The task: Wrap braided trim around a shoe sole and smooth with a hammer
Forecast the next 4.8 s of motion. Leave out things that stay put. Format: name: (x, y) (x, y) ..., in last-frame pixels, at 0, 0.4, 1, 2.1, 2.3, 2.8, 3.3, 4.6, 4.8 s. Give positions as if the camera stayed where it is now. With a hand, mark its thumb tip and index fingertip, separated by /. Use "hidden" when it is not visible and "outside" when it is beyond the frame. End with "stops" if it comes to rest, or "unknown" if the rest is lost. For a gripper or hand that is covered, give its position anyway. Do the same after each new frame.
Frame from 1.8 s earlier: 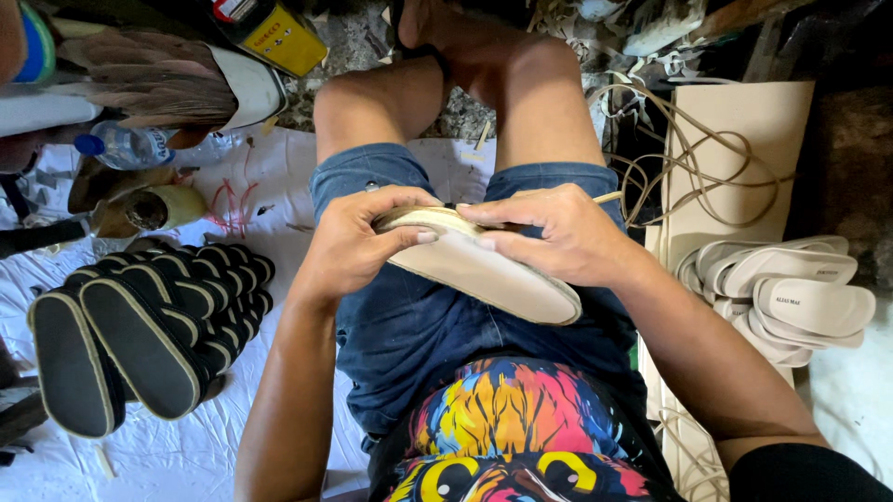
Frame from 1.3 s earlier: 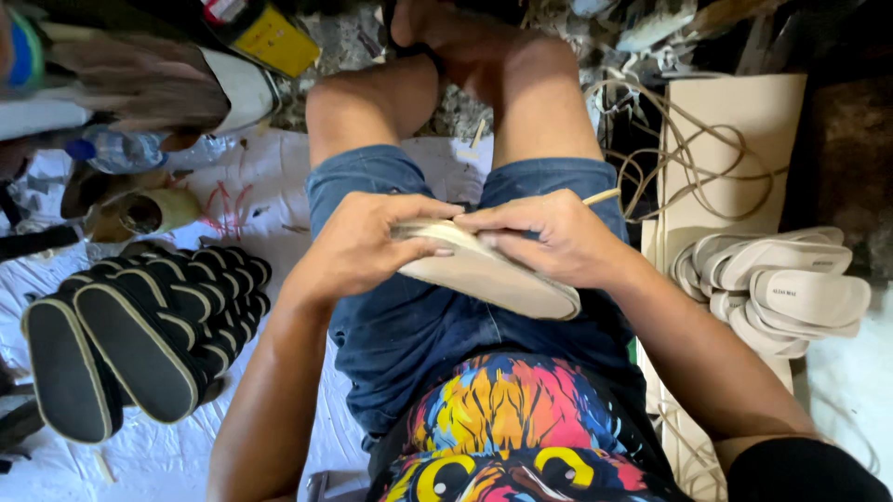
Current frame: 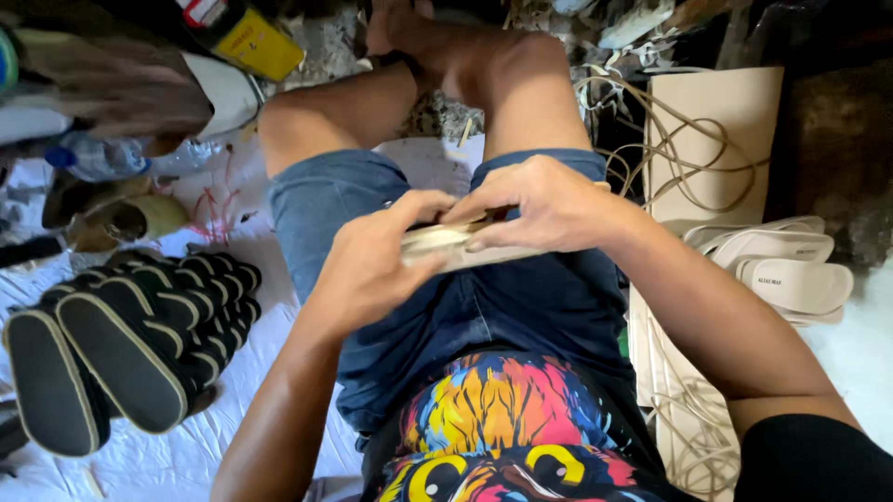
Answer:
beige shoe sole: (472, 248) (483, 245) (477, 245) (480, 248) (483, 251) (507, 247) (506, 243) (494, 241) (480, 243)
long tan trim strip: (453, 226) (467, 225) (462, 214) (472, 227) (481, 226) (517, 214) (520, 218) (525, 216) (558, 215)
left hand: (447, 258)/(455, 199) (451, 252)/(460, 219) (447, 250)/(459, 203) (448, 255)/(466, 225) (458, 262)/(474, 214) (477, 252)/(499, 211) (476, 253)/(500, 213) (510, 249)/(522, 198) (511, 246)/(525, 210)
right hand: (468, 248)/(448, 218) (498, 213)/(483, 214) (491, 191)/(482, 205) (501, 239)/(492, 228) (497, 240)/(492, 229) (548, 205)/(533, 204) (551, 210)/(543, 215) (537, 243)/(529, 217) (577, 216)/(567, 213)

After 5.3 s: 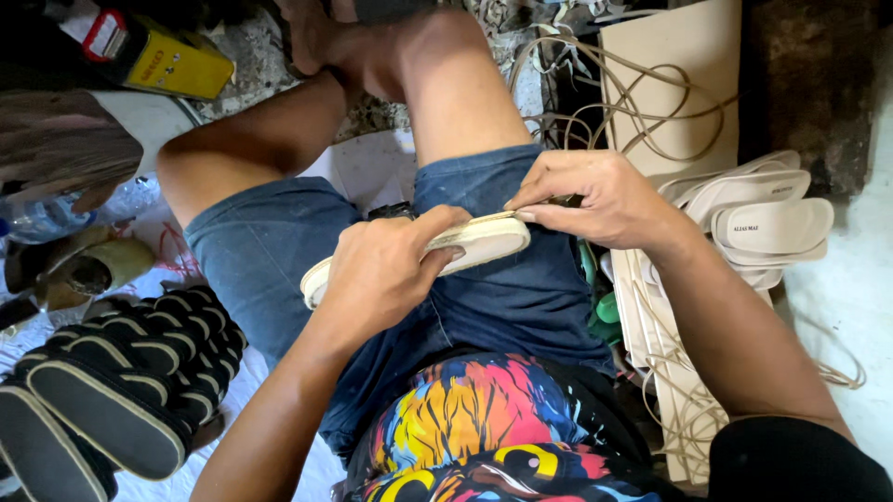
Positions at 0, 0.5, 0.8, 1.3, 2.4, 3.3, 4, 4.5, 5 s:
beige shoe sole: (421, 254) (422, 258) (420, 255) (432, 270) (441, 263) (461, 268) (455, 278) (428, 274) (405, 268)
long tan trim strip: (497, 215) (497, 220) (517, 213) (518, 216) (518, 205) (498, 195) (550, 195) (505, 201) (459, 197)
left hand: (452, 252)/(465, 220) (449, 253)/(471, 215) (468, 252)/(479, 210) (493, 259)/(501, 223) (493, 241)/(499, 205) (484, 237)/(482, 191) (477, 243)/(475, 202) (440, 239)/(427, 202) (395, 229)/(375, 187)
right hand: (518, 211)/(507, 207) (521, 227)/(506, 216) (512, 237)/(503, 217) (543, 204)/(533, 204) (540, 204)/(531, 203) (525, 185)/(509, 190) (587, 194)/(581, 197) (535, 206)/(526, 210) (490, 213)/(479, 217)

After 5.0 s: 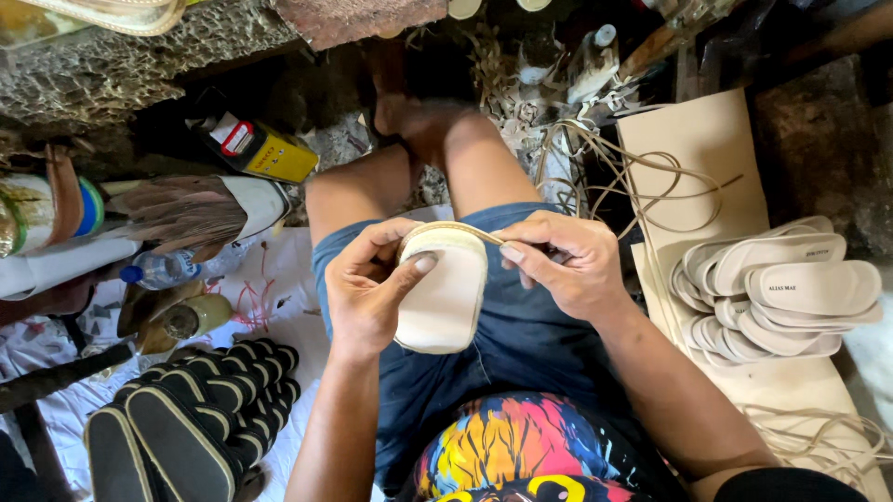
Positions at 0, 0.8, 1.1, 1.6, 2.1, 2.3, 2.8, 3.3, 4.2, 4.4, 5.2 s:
beige shoe sole: (441, 290) (419, 279) (418, 279) (419, 275) (419, 274) (420, 267) (432, 304) (407, 328) (455, 311) (446, 308) (421, 319)
long tan trim strip: (483, 234) (433, 213) (427, 216) (429, 214) (428, 217) (429, 216) (408, 269) (509, 235) (484, 233) (431, 274) (406, 300)
left hand: (435, 259)/(421, 228) (410, 233)/(404, 200) (409, 231)/(401, 198) (393, 219)/(387, 193) (390, 214)/(383, 189) (388, 204)/(377, 177) (388, 287)/(382, 245) (316, 312)/(312, 280) (390, 331)/(389, 297) (392, 320)/(387, 288) (390, 330)/(386, 299)
right hand: (507, 246)/(498, 248) (452, 223)/(435, 215) (444, 227)/(428, 221) (451, 234)/(432, 223) (441, 255)/(430, 226) (434, 242)/(425, 212) (407, 291)/(398, 268) (675, 204)/(665, 199) (670, 178)/(665, 145) (453, 273)/(432, 258) (424, 289)/(417, 296)

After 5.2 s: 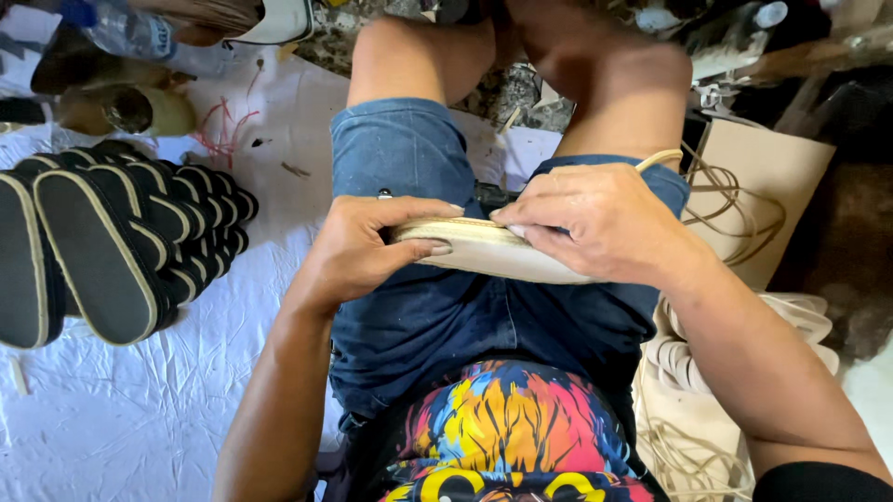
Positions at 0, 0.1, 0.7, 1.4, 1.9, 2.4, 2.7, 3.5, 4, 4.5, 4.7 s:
beige shoe sole: (491, 251) (491, 251) (499, 254) (519, 257) (521, 260) (520, 261) (518, 257) (508, 252) stops
long tan trim strip: (483, 222) (483, 222) (490, 225) (504, 230) (508, 236) (508, 231) (539, 234) (545, 227) (549, 219) (556, 213) (557, 214)
left hand: (442, 246)/(456, 209) (446, 247)/(462, 207) (459, 253)/(485, 219) (472, 259)/(486, 224) (483, 259)/(501, 232) (483, 262)/(494, 228) (505, 265)/(520, 214) (544, 247)/(549, 211) (552, 230)/(543, 224) stops
right hand: (516, 220)/(501, 224) (515, 220)/(501, 224) (512, 223)/(503, 224) (533, 231)/(523, 234) (534, 237)/(526, 239) (520, 258)/(528, 236) (575, 229)/(558, 227) (578, 227)/(562, 211) (575, 223)/(576, 205) (584, 213)/(589, 199) (588, 216)/(594, 202)

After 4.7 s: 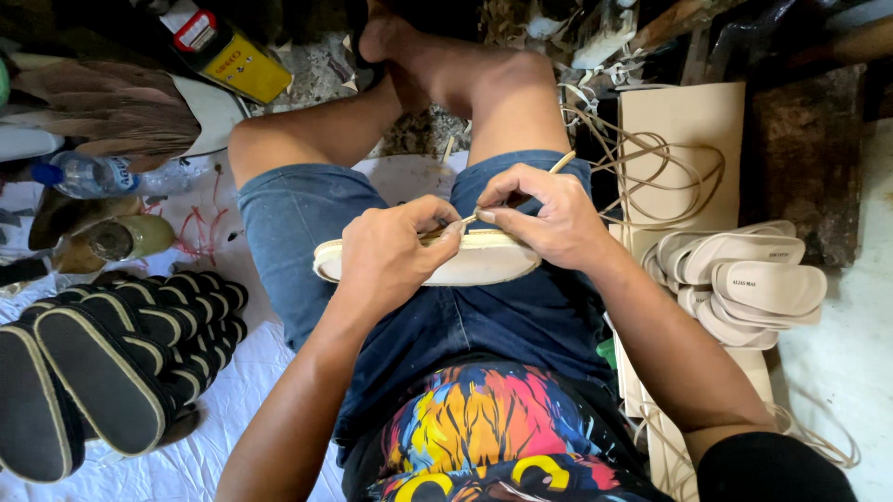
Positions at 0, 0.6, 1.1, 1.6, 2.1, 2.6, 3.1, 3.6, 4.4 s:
beige shoe sole: (428, 261) (475, 263) (476, 261) (514, 260) (510, 269) (509, 270) (500, 267) (451, 243) (443, 249)
long tan trim strip: (470, 219) (538, 177) (523, 168) (545, 157) (532, 161) (530, 166) (527, 163) (639, 133) (639, 133)
orange-handled scissors: hidden outside outside (597, 285) (517, 222) (505, 218) (497, 212) (699, 156) (764, 69)
left hand: (459, 229)/(456, 226) (467, 219)/(469, 222) (469, 206)/(471, 211) (495, 199)/(500, 195) (482, 209)/(489, 204) (478, 208)/(486, 205) (474, 208)/(480, 205) (465, 208)/(475, 201) (463, 232)/(472, 221)
right hand: (484, 212)/(483, 199) outside outside (574, 293)/(570, 296) (559, 286)/(555, 283) (557, 294)/(550, 273) (574, 250)/(561, 241) (667, 183)/(634, 184) (742, 72)/(742, 53)

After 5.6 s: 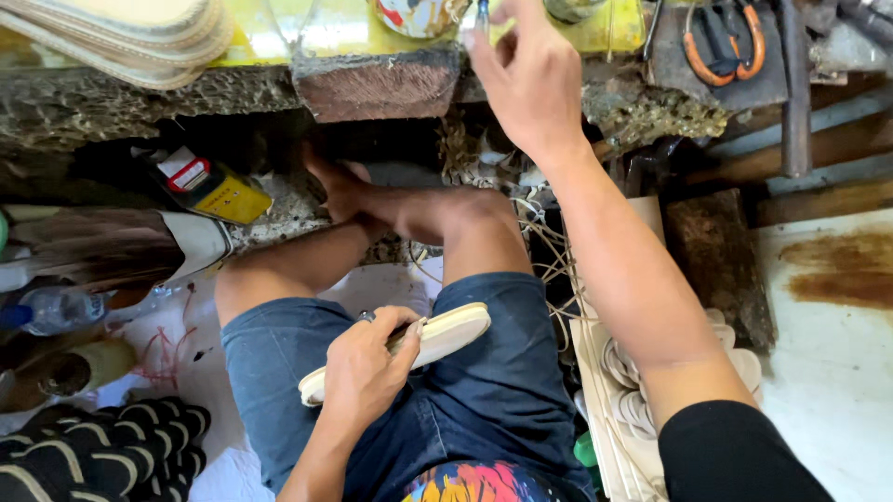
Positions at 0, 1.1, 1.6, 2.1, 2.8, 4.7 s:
beige shoe sole: (399, 353) (401, 361) (427, 358) (448, 366) (452, 377) (422, 400)
small blue-handled screwdriver: (481, 14) outside (637, 89) (489, 305) (483, 315) hidden
left hand: (414, 332)/(415, 326) (414, 344)/(420, 337) (388, 337)/(392, 331) (396, 330)/(392, 319) (396, 340)/(393, 331) (371, 356)/(381, 349)
right hand: (473, 34)/(493, 25) outside/(687, 11) (661, 98)/(665, 97) (518, 312)/(511, 291) (508, 323)/(501, 305) unknown

